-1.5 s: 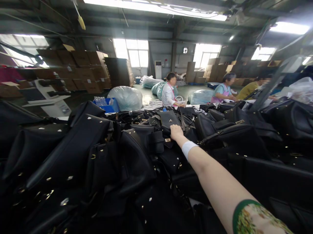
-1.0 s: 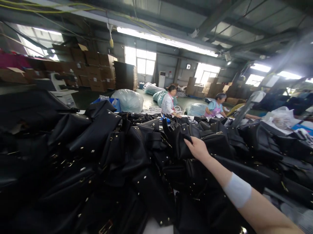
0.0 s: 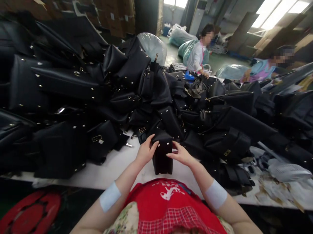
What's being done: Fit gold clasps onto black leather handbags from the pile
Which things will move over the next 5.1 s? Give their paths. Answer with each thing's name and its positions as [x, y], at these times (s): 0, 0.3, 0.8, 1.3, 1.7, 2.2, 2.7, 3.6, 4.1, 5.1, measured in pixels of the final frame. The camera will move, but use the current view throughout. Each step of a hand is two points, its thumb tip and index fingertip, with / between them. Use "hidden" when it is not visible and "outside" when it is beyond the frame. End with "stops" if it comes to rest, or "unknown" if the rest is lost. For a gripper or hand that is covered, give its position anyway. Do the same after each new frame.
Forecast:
black leather handbag with gold clasp: [163, 153] [166, 153] [183, 176] [179, 172] [177, 176] [175, 177] [173, 168] [166, 171] [164, 168] [171, 151]
left hand: [158, 142]/[155, 135] [153, 138]/[154, 133] [158, 150]/[158, 149] [154, 149]/[152, 152] [156, 149]/[158, 146] [154, 151]/[152, 152] [147, 152]/[145, 153] [149, 153]/[146, 151] [132, 146]/[134, 144] [135, 142]/[139, 142]
right hand: [167, 151]/[167, 141] [165, 145]/[166, 147] [169, 152]/[171, 157] [166, 153]/[169, 158] [163, 157]/[166, 162] [161, 158]/[164, 164] [162, 153]/[163, 155] [172, 175]/[167, 165] [175, 196]/[165, 188] [191, 154]/[190, 151]

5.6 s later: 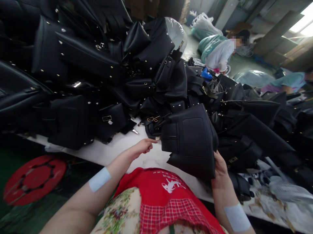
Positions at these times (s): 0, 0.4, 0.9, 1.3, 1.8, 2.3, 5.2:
black leather handbag with gold clasp: [190, 142] [183, 145] [179, 152] [175, 156] [175, 155] [178, 155] hidden
left hand: [155, 146]/[157, 143] [163, 139]/[164, 136] [173, 165]/[174, 165] [158, 162]/[161, 157] [167, 159]/[168, 160] [169, 166]/[168, 168] unknown
right hand: [209, 150]/[208, 145] [199, 153]/[197, 150] [166, 160]/[165, 156] [169, 165]/[174, 168] [169, 167]/[173, 169] [172, 163]/[175, 167] [205, 101]/[206, 98]

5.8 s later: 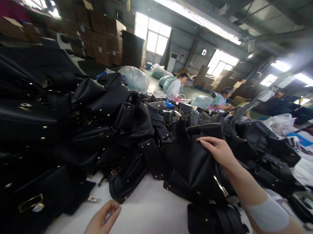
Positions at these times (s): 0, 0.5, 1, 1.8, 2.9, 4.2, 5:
black leather handbag with gold clasp: [193, 166] [151, 201] [147, 208] [145, 213] [136, 222] [146, 214] [146, 214]
right hand: [199, 140]/[196, 139] [172, 176]/[169, 178] [156, 203]/[156, 201] [146, 208]/[146, 206] [143, 215]/[145, 216] [163, 195]/[159, 196] [166, 193]/[161, 194]

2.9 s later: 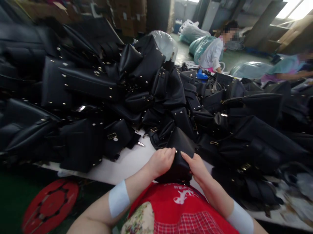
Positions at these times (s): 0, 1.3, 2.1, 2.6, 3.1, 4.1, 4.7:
black leather handbag with gold clasp: [177, 157] [183, 157] [184, 155] [187, 155] [188, 155] [204, 158] [194, 161]
left hand: [174, 156]/[177, 151] [157, 148]/[158, 150] [163, 155]/[165, 155] [167, 161]/[169, 160] [168, 163]/[172, 161] [167, 145]/[171, 147] [174, 125]/[172, 125]
right hand: [183, 153]/[183, 157] [198, 148]/[193, 148] [200, 148]/[196, 148] [200, 148]/[196, 147] [202, 150]/[198, 149] [217, 147]/[216, 145] [207, 151]/[202, 146]

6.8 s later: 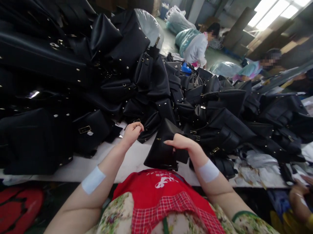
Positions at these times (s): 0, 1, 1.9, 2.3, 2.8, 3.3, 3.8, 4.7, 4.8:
black leather handbag with gold clasp: [165, 147] [163, 152] [162, 148] [160, 146] [155, 150] [153, 152] [158, 152] [154, 154] [155, 154]
left hand: [140, 130]/[143, 131] [146, 143]/[140, 148] [155, 144]/[150, 153] [158, 143]/[160, 148] [156, 143]/[159, 144] [157, 150]/[157, 151] stops
right hand: [163, 143]/[170, 148] [193, 147]/[191, 148] [176, 151]/[174, 146] [166, 147]/[166, 147] [159, 152]/[163, 159] [156, 156]/[162, 161] [159, 155]/[159, 161] [157, 159]/[159, 162] [157, 159]/[159, 163]

